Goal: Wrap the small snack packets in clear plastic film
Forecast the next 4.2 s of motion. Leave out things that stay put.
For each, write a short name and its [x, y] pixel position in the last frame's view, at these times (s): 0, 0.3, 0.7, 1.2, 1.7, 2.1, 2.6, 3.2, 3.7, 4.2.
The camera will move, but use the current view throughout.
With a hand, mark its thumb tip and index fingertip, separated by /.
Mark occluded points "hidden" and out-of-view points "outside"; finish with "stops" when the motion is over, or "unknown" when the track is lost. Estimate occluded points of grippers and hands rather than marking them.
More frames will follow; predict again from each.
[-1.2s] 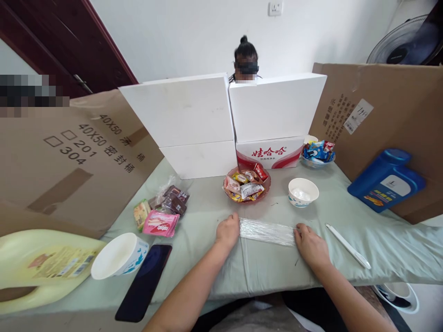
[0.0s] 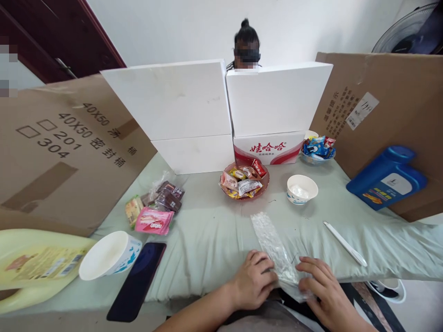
clear plastic film sheet: [277, 254] [273, 244] [267, 241] [274, 242] [274, 252] [269, 239] [266, 237] [266, 235] hidden hidden
left hand: [273, 289]/[281, 278] [263, 286]/[266, 245] [263, 270]/[268, 251] [266, 242]/[268, 239] [269, 248]/[275, 238] [266, 248]/[272, 227] [264, 240]/[269, 231] [267, 245]/[267, 225] [267, 246]/[267, 225] [201, 219]/[203, 206]
right hand: [311, 289]/[301, 290] [283, 239]/[278, 236] [272, 228]/[269, 218] [287, 228]/[285, 220] [277, 277]/[272, 278] [272, 244]/[266, 243] [272, 229]/[270, 229] [274, 242]/[267, 240] [292, 189]/[294, 186] [300, 181]/[300, 183]

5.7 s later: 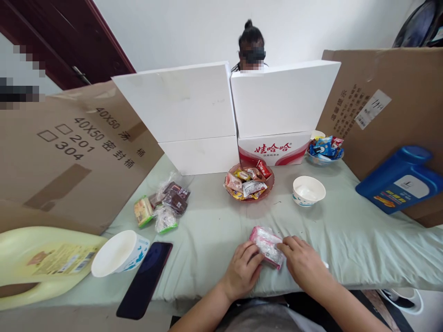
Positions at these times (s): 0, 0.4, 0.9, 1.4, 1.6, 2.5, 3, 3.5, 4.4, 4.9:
pink snack packet: [267, 247] [266, 247] [262, 247] [260, 246] [261, 245] [263, 247] [250, 186] stops
clear plastic film sheet: [266, 243] [261, 242] [263, 245] [239, 243] [259, 234] [263, 269] [255, 257] [261, 261] [261, 256] [261, 238]
left hand: [257, 265]/[265, 257] [241, 239]/[240, 234] [232, 262]/[242, 245] [226, 228]/[226, 228] [245, 243]/[247, 234] [257, 261]/[265, 237] [246, 199]/[250, 182] [252, 237]/[255, 227] [226, 272]/[229, 277] [227, 228]/[228, 224]
right hand: [289, 253]/[277, 249] [312, 246]/[308, 237] [293, 249]/[287, 248] [277, 268]/[267, 260] [275, 244]/[272, 231] [281, 239]/[273, 233] [279, 242]/[273, 243] [277, 242]/[274, 237] [305, 280]/[298, 280] [291, 233]/[293, 223]

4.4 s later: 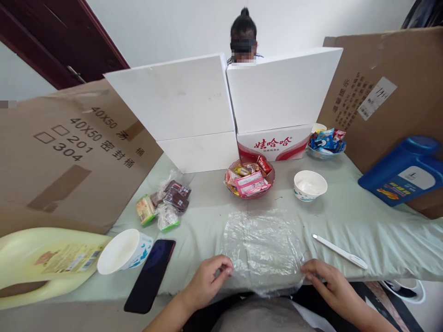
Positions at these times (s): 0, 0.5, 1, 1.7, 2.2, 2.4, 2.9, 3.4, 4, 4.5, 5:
clear plastic film sheet: [263, 251] [263, 234] [257, 234] [257, 233] [261, 235] [262, 238] [265, 236] [268, 237] [265, 242] [282, 252] [282, 245]
left hand: [229, 268]/[232, 272] [229, 224]/[230, 220] [243, 228]/[244, 227] [222, 254]/[229, 243] [222, 245]/[226, 247] [225, 231]/[229, 230] [230, 221]/[233, 221] [247, 220]/[247, 215] [243, 236]/[240, 222] [271, 274]/[279, 272] [267, 272]/[280, 266]
right hand: [308, 274]/[301, 273] [293, 228]/[295, 218] [273, 235]/[269, 226] [291, 260]/[285, 243] [301, 251]/[297, 251] [299, 237]/[295, 237] [296, 235]/[295, 235] [286, 239]/[286, 228] [296, 281]/[288, 257] [300, 284]/[296, 294] [280, 227]/[276, 217]

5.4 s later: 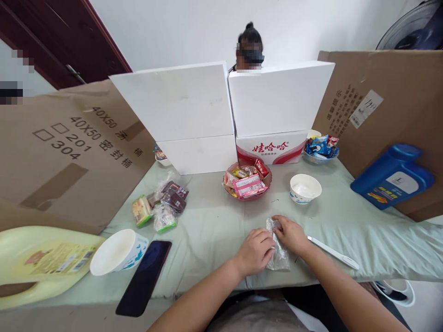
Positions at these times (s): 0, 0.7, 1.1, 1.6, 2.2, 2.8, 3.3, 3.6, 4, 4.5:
clear plastic film sheet: [278, 247] [282, 255] [278, 243] [277, 242] [273, 239] [302, 187] [303, 189] stops
dark brown snack packet: [173, 200] [173, 200] [173, 200] [173, 200] [173, 200] [173, 200] [173, 200] [166, 200] [234, 219] [257, 235]
clear plastic film sheet: hidden hidden hidden hidden hidden hidden hidden [163, 200] [228, 214] [256, 233]
white utility knife: [334, 253] [334, 253] [334, 253] [334, 253] [334, 253] [334, 253] [334, 253] [334, 253] [325, 243] [326, 246]
left hand: [273, 255]/[276, 253] [274, 254]/[279, 250] [265, 247]/[276, 230] [274, 252]/[277, 251] [270, 250]/[271, 240] [265, 246]/[269, 240] [262, 238]/[264, 234] [173, 198]/[158, 196] [234, 225]/[233, 216] [249, 249]/[249, 238]
right hand: [277, 228]/[273, 219] [285, 286]/[276, 283] [284, 236]/[277, 233] [283, 236]/[277, 229] [272, 265]/[270, 237] [305, 189]/[302, 188] [291, 180]/[293, 178] [319, 220]/[317, 217] [322, 243]/[321, 235] [281, 239]/[269, 233]

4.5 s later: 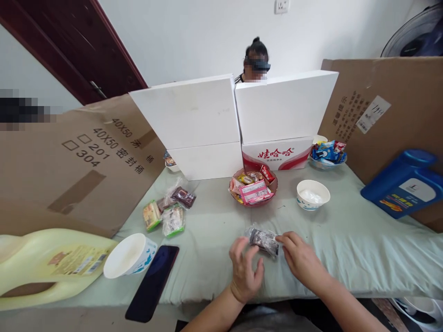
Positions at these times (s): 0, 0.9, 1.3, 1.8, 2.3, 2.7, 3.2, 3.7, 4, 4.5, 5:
dark brown snack packet: [264, 242] [266, 240] [265, 243] [276, 252] [280, 249] [277, 241] [271, 232] [240, 170] [255, 176] [245, 181] [245, 181]
clear plastic film sheet: [262, 239] [265, 239] [263, 248] [268, 269] [276, 275] [275, 266] [274, 256] [268, 246] [267, 246] [276, 261] [269, 269]
left hand: [256, 256]/[256, 245] [256, 238]/[250, 217] [243, 250]/[250, 252] [252, 283]/[265, 292] [273, 259]/[280, 238] [272, 246]/[274, 233] [272, 241]/[267, 229] [239, 175]/[240, 169] [249, 178]/[254, 174] [268, 254]/[267, 238] [274, 273]/[274, 237]
right hand: [288, 247]/[276, 239] [299, 251]/[295, 242] [289, 252]/[278, 245] [297, 286]/[289, 280] [291, 266]/[292, 264] [289, 264]/[289, 237] [290, 260]/[288, 237] [287, 260]/[287, 238] [287, 260]/[287, 238] [292, 266]/[287, 247] [274, 248]/[269, 244]

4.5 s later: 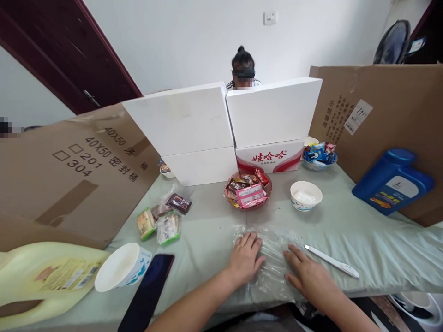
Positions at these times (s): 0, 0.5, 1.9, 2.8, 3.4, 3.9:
clear plastic film sheet: [272, 263] [265, 271] [264, 252] [262, 250] [256, 251] [251, 250]
left hand: [264, 256]/[263, 240] [270, 275]/[270, 238] [231, 255]/[232, 258] [229, 240]/[228, 233] [241, 239]/[236, 236] [221, 234]/[219, 233]
right hand: [288, 266]/[283, 248] [269, 250]/[264, 245] [300, 264]/[295, 262] [297, 244]/[292, 235] [270, 250]/[267, 231] [270, 250]/[268, 231]

